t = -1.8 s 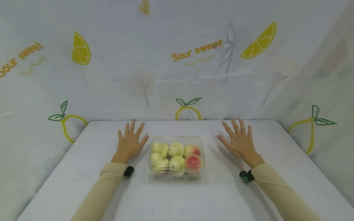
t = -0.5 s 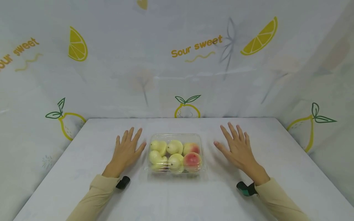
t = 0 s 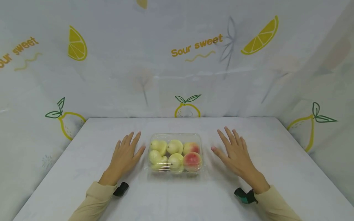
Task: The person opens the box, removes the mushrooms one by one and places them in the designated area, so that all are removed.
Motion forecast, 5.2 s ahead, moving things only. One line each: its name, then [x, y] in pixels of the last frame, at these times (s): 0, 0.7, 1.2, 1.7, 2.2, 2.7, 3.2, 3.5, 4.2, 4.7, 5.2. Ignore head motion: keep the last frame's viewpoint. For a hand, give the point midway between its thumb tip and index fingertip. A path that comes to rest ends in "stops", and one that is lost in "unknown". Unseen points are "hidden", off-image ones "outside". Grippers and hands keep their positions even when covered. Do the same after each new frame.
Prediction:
left hand: [145, 141] [147, 147] [150, 152] [150, 155] [151, 157] [152, 163] [151, 169] stops
right hand: [220, 140] [213, 150] [208, 157] [206, 161] [206, 164] [208, 168] stops

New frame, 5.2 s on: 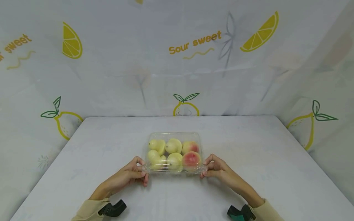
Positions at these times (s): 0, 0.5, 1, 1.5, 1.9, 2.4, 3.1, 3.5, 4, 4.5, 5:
clear plastic clamshell box: [174, 153] [174, 152] [175, 153] [174, 153] [174, 152] [174, 151] [174, 150] [174, 148] [174, 145] stops
left hand: [149, 170] [147, 170] [148, 172] [148, 167] [150, 162] [151, 158] stops
right hand: [208, 170] [206, 171] [206, 170] [208, 167] [208, 157] [207, 151] [207, 141] [206, 134] [205, 126] [204, 122] [203, 120]

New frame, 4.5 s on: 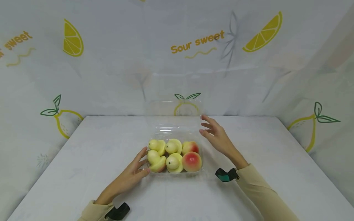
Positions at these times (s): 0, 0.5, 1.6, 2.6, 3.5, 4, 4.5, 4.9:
right hand: [205, 123] [205, 121] [203, 124] [202, 128] [205, 135] [202, 148] [197, 157] [194, 161]

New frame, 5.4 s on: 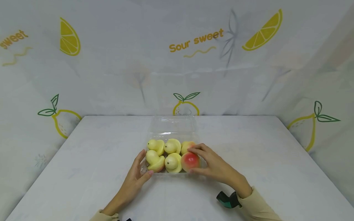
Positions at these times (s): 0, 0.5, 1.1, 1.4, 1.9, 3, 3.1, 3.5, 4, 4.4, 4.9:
red-capped yellow mushroom: [190, 161] [190, 162] [189, 162] [191, 159] [194, 155] [208, 146] [207, 146] [206, 147] [207, 147] [207, 146] [210, 145]
right hand: [192, 162] [192, 162] [191, 162] [192, 160] [196, 155] [208, 142] [207, 143] [206, 144] [207, 147] [209, 146] [212, 146]

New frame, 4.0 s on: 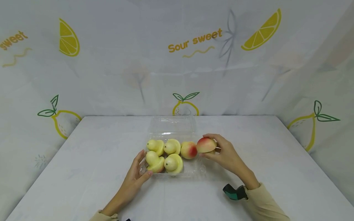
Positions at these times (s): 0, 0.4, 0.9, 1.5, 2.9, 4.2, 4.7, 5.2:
red-capped yellow mushroom: [206, 147] [207, 146] [209, 145] [215, 140] [225, 133] stops
right hand: [206, 147] [208, 146] [211, 146] [217, 140] [227, 131] [231, 130] [236, 132] [238, 133]

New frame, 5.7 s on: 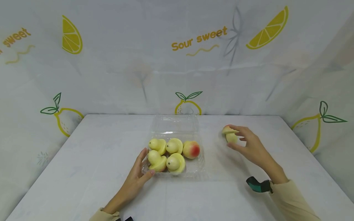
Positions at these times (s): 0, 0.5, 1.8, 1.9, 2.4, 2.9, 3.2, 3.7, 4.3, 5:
right hand: [233, 136] [222, 141] [196, 150] [195, 150] [193, 152] [193, 154] [193, 153] [193, 152] [191, 151] [189, 150]

